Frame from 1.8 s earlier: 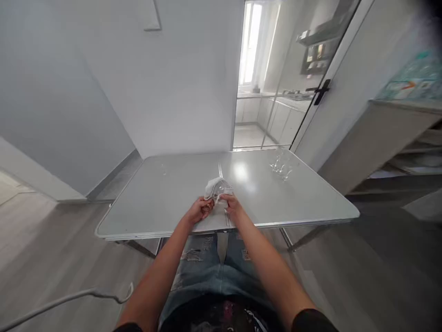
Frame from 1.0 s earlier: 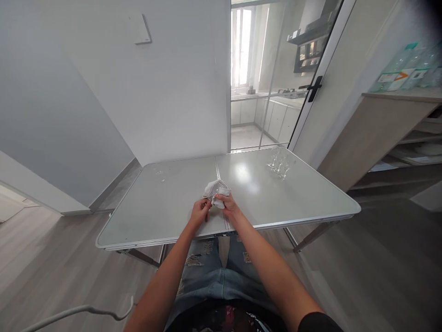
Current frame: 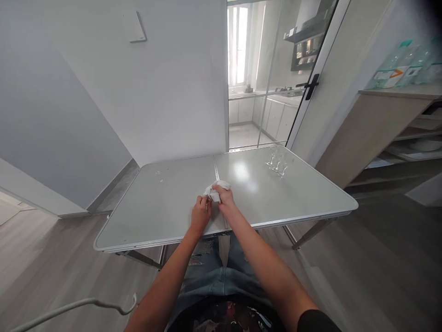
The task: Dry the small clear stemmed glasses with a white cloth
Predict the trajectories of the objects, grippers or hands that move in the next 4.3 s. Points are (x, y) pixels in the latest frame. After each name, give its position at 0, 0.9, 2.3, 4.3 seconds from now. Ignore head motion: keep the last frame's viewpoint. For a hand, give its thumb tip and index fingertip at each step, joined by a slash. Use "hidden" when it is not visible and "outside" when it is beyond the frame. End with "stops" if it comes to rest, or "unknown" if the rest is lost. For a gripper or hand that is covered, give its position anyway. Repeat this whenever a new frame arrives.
white cloth: (211, 189) (208, 188) (207, 193) (205, 201)

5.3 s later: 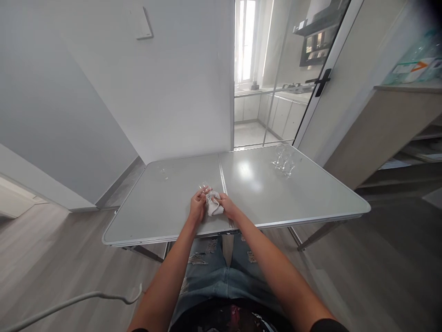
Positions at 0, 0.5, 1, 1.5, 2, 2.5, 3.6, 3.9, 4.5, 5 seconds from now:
white cloth: (214, 203) (215, 193) (214, 200) (212, 201) (213, 198) (213, 198) (218, 189) (205, 196) (217, 213) (213, 200)
small clear stemmed glass: (205, 193) (193, 194) (202, 195) (198, 194) (198, 195) (198, 195) (207, 199) (200, 196) (204, 196) (207, 196)
left hand: (205, 194)/(207, 188) (193, 194)/(188, 185) (208, 200)/(200, 187) (204, 200)/(196, 187) (204, 201)/(195, 188) (205, 200)/(196, 188) (204, 198)/(202, 187) (199, 195)/(200, 187) (204, 199)/(202, 188) (210, 203)/(207, 188)
right hand: (211, 199)/(211, 201) (220, 188)/(219, 188) (209, 198)/(212, 196) (208, 199)/(210, 196) (210, 198)/(212, 196) (213, 195)/(213, 193) (216, 190)/(215, 186) (208, 208)/(200, 192) (209, 201)/(210, 196) (212, 202)/(213, 201)

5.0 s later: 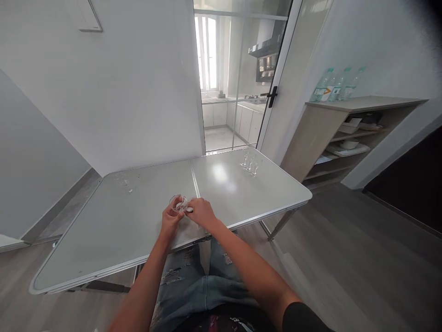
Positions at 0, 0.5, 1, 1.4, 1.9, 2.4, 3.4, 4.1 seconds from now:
white cloth: (186, 209) (252, 187) (242, 176) (240, 174) (239, 174) (226, 188) (212, 215) (205, 198)
small clear stemmed glass: (180, 206) (251, 179) (245, 168) (245, 166) (244, 167) hidden hidden hidden
small clear stemmed glass: (126, 184) (126, 184) (126, 184) (126, 184) (126, 184) (126, 184) (126, 188) (190, 204)
left hand: (183, 213)/(179, 197) (178, 204)/(183, 201) (179, 203)/(184, 203) (179, 203)/(184, 203) (179, 203)/(184, 203) (152, 199)/(153, 200) (136, 188)/(136, 187) (185, 208)/(184, 203)
right hand: (185, 211)/(186, 210) (247, 176)/(247, 176) (242, 168)/(244, 167) (241, 165)/(242, 164) (241, 165)/(243, 165) (230, 174)/(230, 177) (216, 209)/(216, 204) (207, 192)/(209, 192)

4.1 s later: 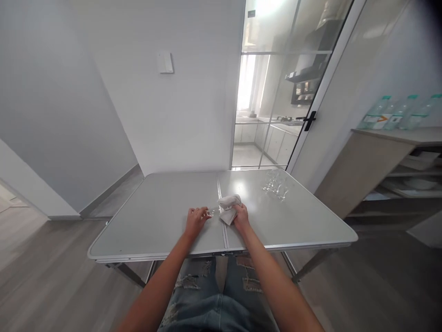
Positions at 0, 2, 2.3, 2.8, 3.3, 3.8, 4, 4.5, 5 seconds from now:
white cloth: (229, 209) (220, 213) (221, 212) (215, 208) (220, 210) stops
left hand: (209, 215)/(209, 210) (211, 218)/(207, 216) (211, 216)/(208, 215) (210, 217)/(208, 221) (212, 218)/(210, 224) (211, 217)/(211, 219) (211, 217)/(212, 219) (214, 220)/(214, 221) (213, 219)/(212, 222)
right hand: (232, 204)/(234, 204) (225, 220)/(221, 204) (227, 217)/(222, 202) (224, 213)/(212, 197) (228, 212)/(216, 197) (227, 212)/(213, 198) (229, 211)/(214, 198) (230, 216)/(215, 199) (228, 215)/(218, 194)

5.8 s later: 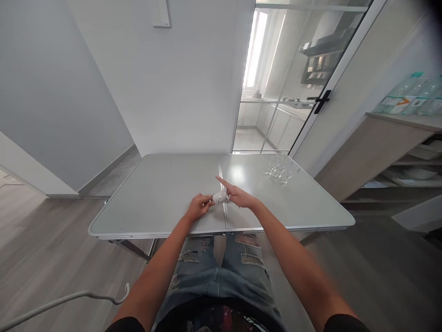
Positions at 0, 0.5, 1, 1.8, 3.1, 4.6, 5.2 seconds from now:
white cloth: (222, 196) (220, 191) (221, 191) (224, 190) (217, 193) hidden (228, 188)
small clear stemmed glass: (218, 197) (217, 192) (218, 192) (220, 191) (212, 188) (225, 195) (223, 196)
left hand: (214, 202)/(214, 203) (212, 199)/(212, 202) (213, 200)/(213, 199) (216, 199)/(214, 204) (212, 196)/(210, 202) (219, 198)/(224, 208) (217, 204)/(217, 210)
right hand: (231, 199)/(218, 178) (229, 196)/(221, 172) (231, 192)/(218, 176) (233, 192)/(217, 176) (228, 191)/(222, 190) unknown

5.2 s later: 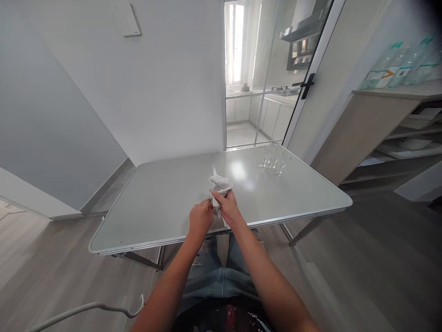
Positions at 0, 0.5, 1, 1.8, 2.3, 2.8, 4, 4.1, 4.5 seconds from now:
small clear stemmed glass: (218, 196) (219, 197) (220, 193) (219, 192) (219, 191) (220, 190) (217, 186) (219, 187) (225, 184)
left hand: (212, 206)/(213, 211) (217, 203)/(222, 213) (210, 202)/(214, 203) (216, 202)/(215, 214) (218, 203)/(214, 213) (219, 203)/(217, 214) (212, 199)/(212, 207) (213, 201)/(214, 203) (216, 203)/(217, 195)
right hand: (214, 192)/(217, 186) (225, 198)/(215, 190) (215, 189)/(218, 184) (222, 195)/(216, 185) (212, 187)/(218, 180) (218, 194)/(216, 184) (207, 191)/(211, 189) (209, 190)/(213, 189) (217, 187)/(215, 188)

